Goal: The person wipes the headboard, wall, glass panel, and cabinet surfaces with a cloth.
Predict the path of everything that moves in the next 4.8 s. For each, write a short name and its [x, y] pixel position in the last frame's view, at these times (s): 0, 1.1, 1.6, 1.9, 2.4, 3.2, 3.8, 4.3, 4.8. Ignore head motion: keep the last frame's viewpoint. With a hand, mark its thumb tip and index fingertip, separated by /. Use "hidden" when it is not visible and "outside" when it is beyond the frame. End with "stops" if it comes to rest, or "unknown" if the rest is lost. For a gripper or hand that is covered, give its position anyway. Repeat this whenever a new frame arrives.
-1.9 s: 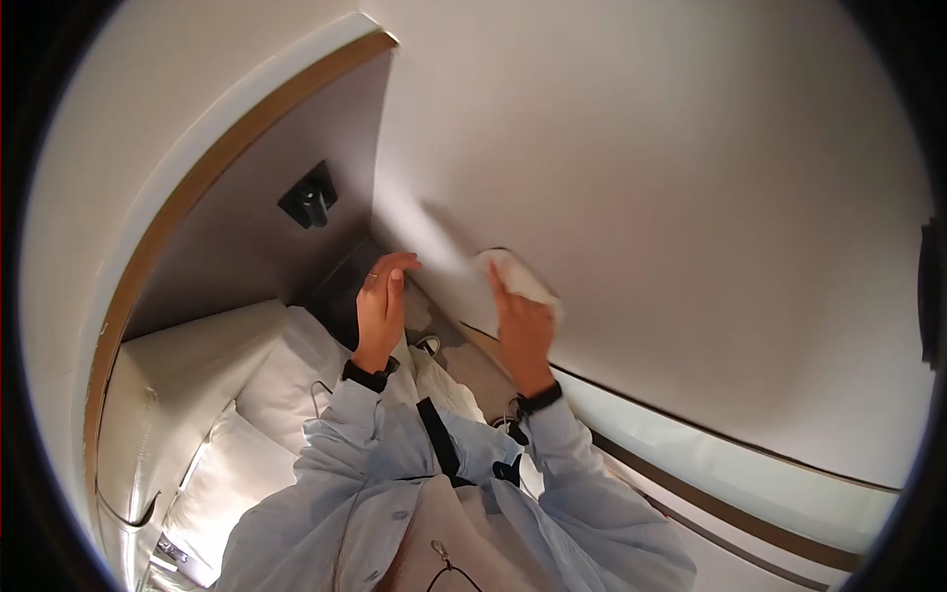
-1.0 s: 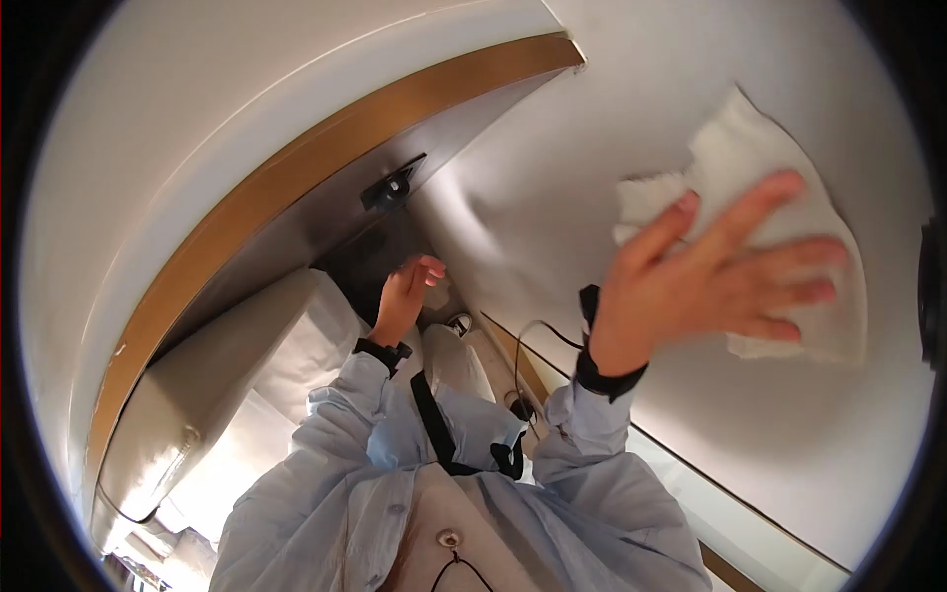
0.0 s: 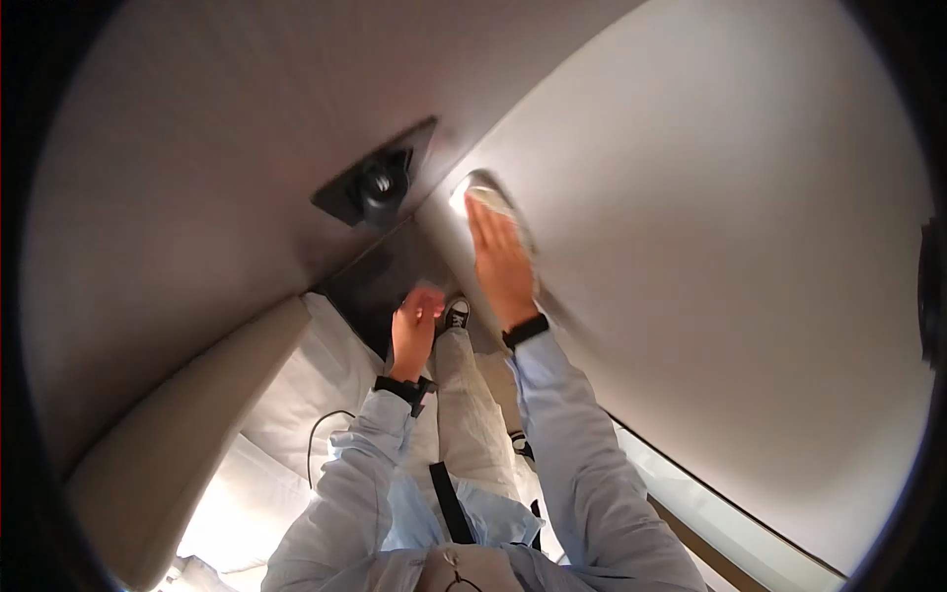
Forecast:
white cloth: [494, 212] [669, 405] [539, 323] [483, 233] [522, 212] [538, 263] [596, 349] [528, 340] [496, 290]
left hand: [427, 294]/[438, 296] [660, 465]/[690, 435] [547, 358]/[533, 318] [495, 265]/[472, 230] [445, 274]/[449, 259] [462, 293]/[473, 294] [468, 311]/[475, 315] [479, 338]/[476, 342] [467, 339]/[466, 341]
right hand: [483, 242]/[473, 200] [627, 427]/[652, 408] [525, 355]/[530, 332] [470, 267]/[474, 240] [508, 238]/[520, 191] [533, 290]/[544, 258] [580, 362]/[603, 345] [526, 364]/[529, 342] [492, 316]/[493, 297]

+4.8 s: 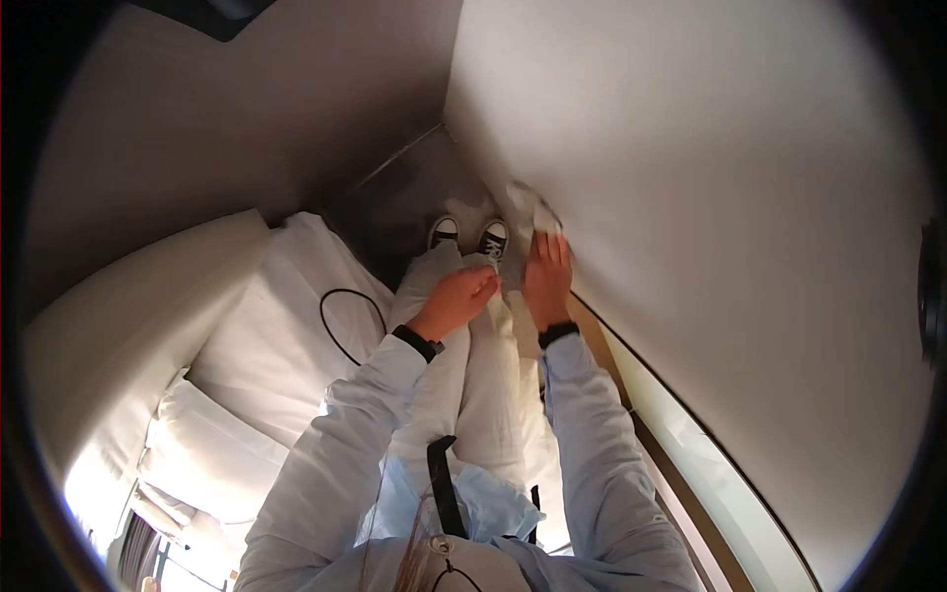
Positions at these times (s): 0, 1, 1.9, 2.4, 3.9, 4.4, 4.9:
white cloth: [539, 219] [505, 193] [561, 266] [758, 563] hidden hidden hidden
left hand: [492, 281]/[491, 284] [483, 241]/[485, 244] [495, 247]/[494, 254] outside unknown
right hand: [530, 255]/[534, 229] [515, 229]/[515, 203] [546, 306]/[559, 276] [669, 563]/[725, 567] unknown

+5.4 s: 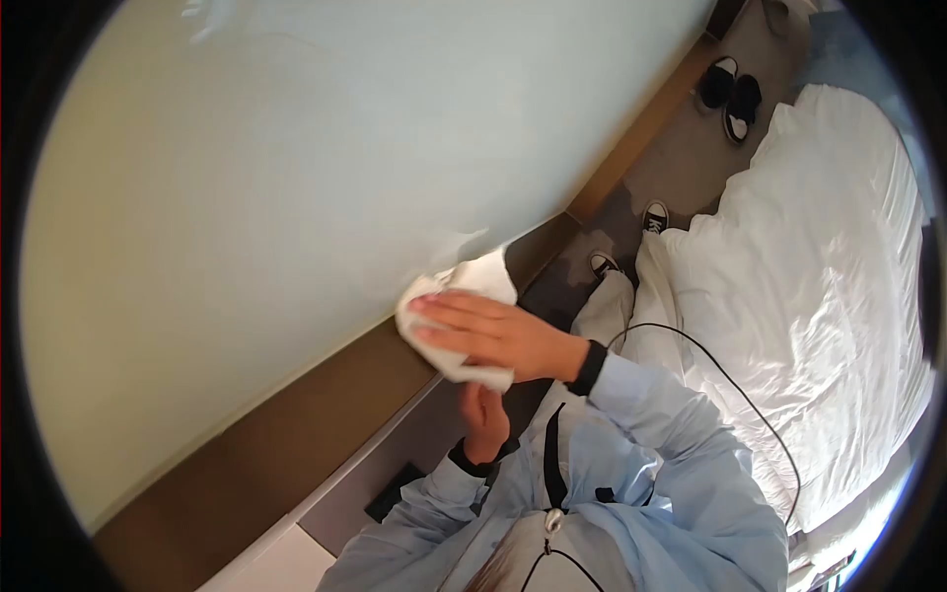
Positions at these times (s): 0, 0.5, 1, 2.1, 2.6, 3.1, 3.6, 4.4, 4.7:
white cloth: [462, 308] [558, 237] [573, 227] hidden [274, 452] hidden hidden hidden hidden
left hand: [485, 377]/[491, 371] [548, 301]/[554, 308] [569, 283]/[576, 289] outside outside unknown
right hand: [460, 371]/[421, 325] [558, 256]/[546, 224] [565, 240]/[560, 212] unknown

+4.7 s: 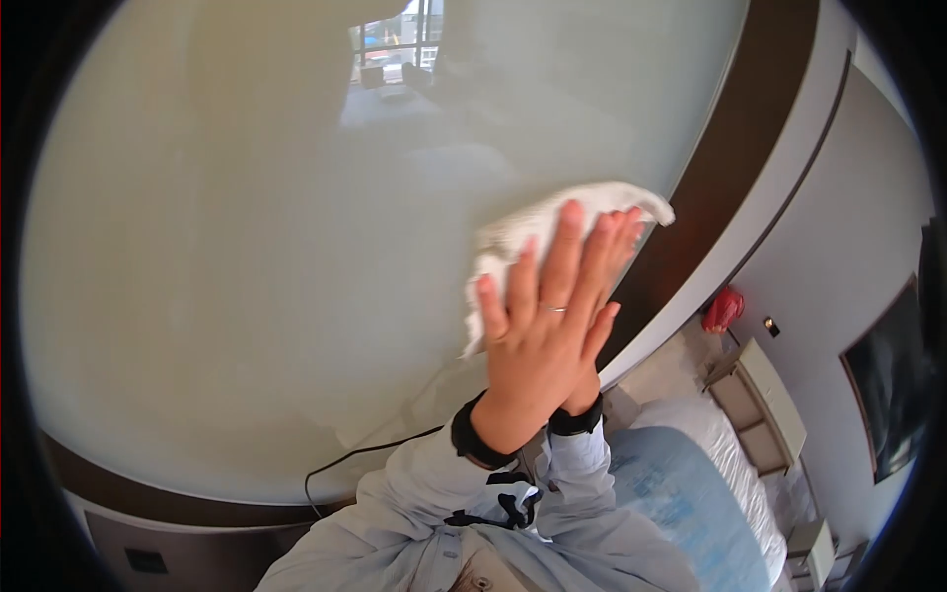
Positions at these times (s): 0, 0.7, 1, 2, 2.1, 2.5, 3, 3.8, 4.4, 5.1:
white cloth: [547, 244] [508, 315] [361, 366] [183, 476] [198, 474] [307, 449] [565, 336] [476, 400] [251, 468] [273, 483]
left hand: [603, 274]/[625, 210] [540, 335]/[542, 294] [419, 384]/[372, 352] [194, 486]/[153, 468] [215, 484]/[170, 466] [351, 455]/[278, 429] [603, 367]/[592, 320] [496, 416]/[478, 388] [294, 488]/[230, 475] [296, 490]/[254, 487]

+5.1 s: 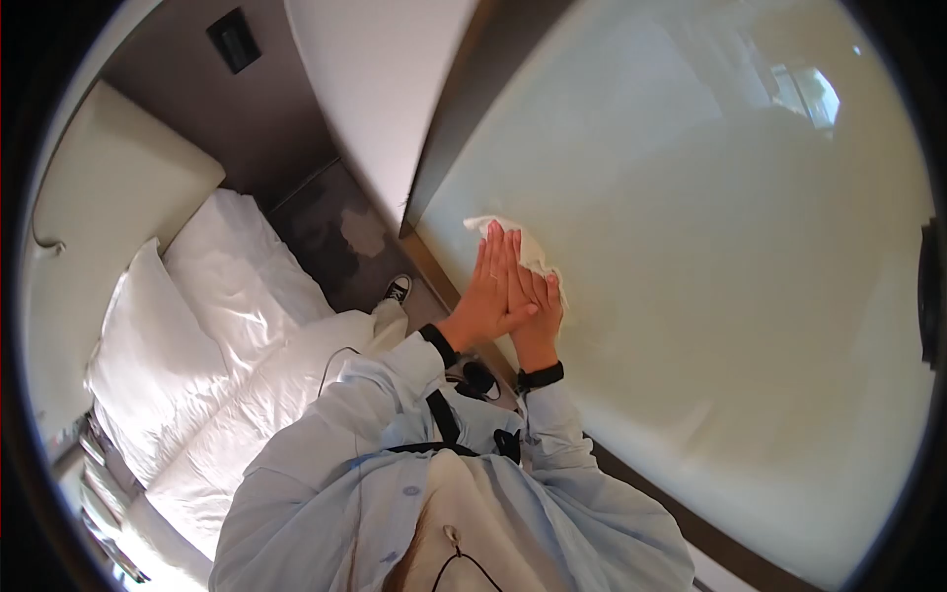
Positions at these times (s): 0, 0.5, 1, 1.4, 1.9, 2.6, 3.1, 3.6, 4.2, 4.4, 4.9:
white cloth: [521, 255] [597, 389] [630, 457] [607, 439] [556, 358] [475, 218] [451, 248] [464, 266] [546, 327] [500, 331] [559, 357]
left hand: [537, 304]/[508, 229] [594, 433]/[607, 384] [608, 483]/[637, 464] [588, 454]/[615, 446] [527, 370]/[551, 351] [405, 257]/[408, 249] [413, 284]/[416, 281] [430, 300]/[428, 303] [479, 347]/[475, 349] [472, 348]/[468, 350] [493, 366]/[487, 367]
right hand: [509, 285]/[511, 262] [580, 401]/[589, 388] [615, 453]/[639, 459] [587, 446]/[613, 443] [534, 370]/[553, 346] [464, 223]/[458, 186] [448, 264]/[441, 235] [463, 279]/[449, 253] [536, 328]/[536, 309] [495, 332]/[491, 311] [549, 357]/[552, 337]

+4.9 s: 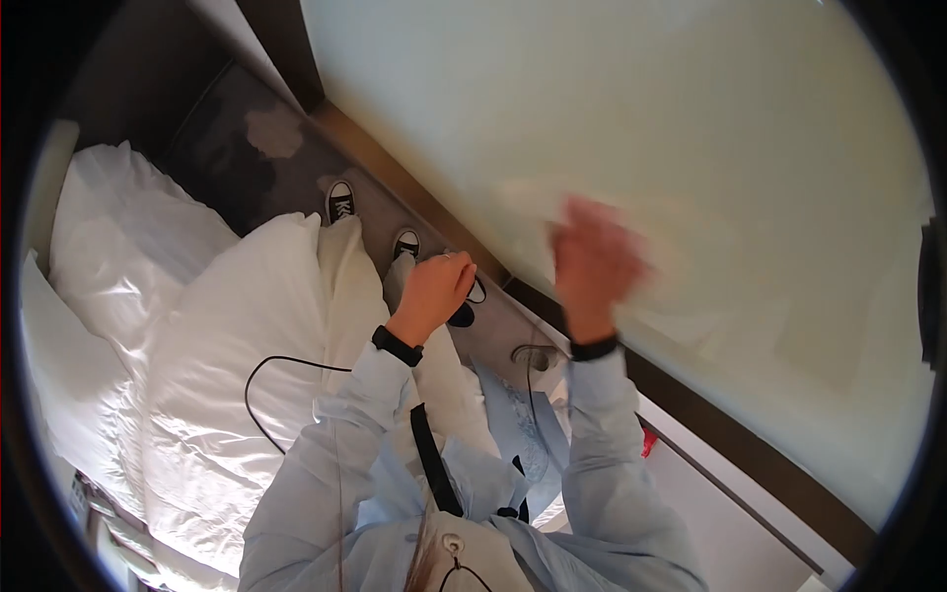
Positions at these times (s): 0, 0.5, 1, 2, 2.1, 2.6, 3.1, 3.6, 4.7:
white cloth: [592, 237] [846, 320] [744, 418] [662, 382] [605, 348] [634, 330] [513, 265] [563, 308] [422, 176]
left hand: [473, 267]/[462, 272] [566, 314]/[540, 310] [608, 350]/[587, 345] [487, 278]/[484, 273] [475, 264]/[472, 264] [476, 251]/[478, 247] [486, 247]/[477, 250] [475, 228]/[468, 228] [410, 162]/[398, 161]
right hand: [572, 239]/[577, 199] [812, 320]/[886, 287] [744, 389]/[766, 392] [665, 375]/[681, 376] [612, 343]/[621, 347] [625, 332]/[654, 335] [522, 256]/[523, 270] [564, 302]/[579, 307] [430, 162]/[443, 173]

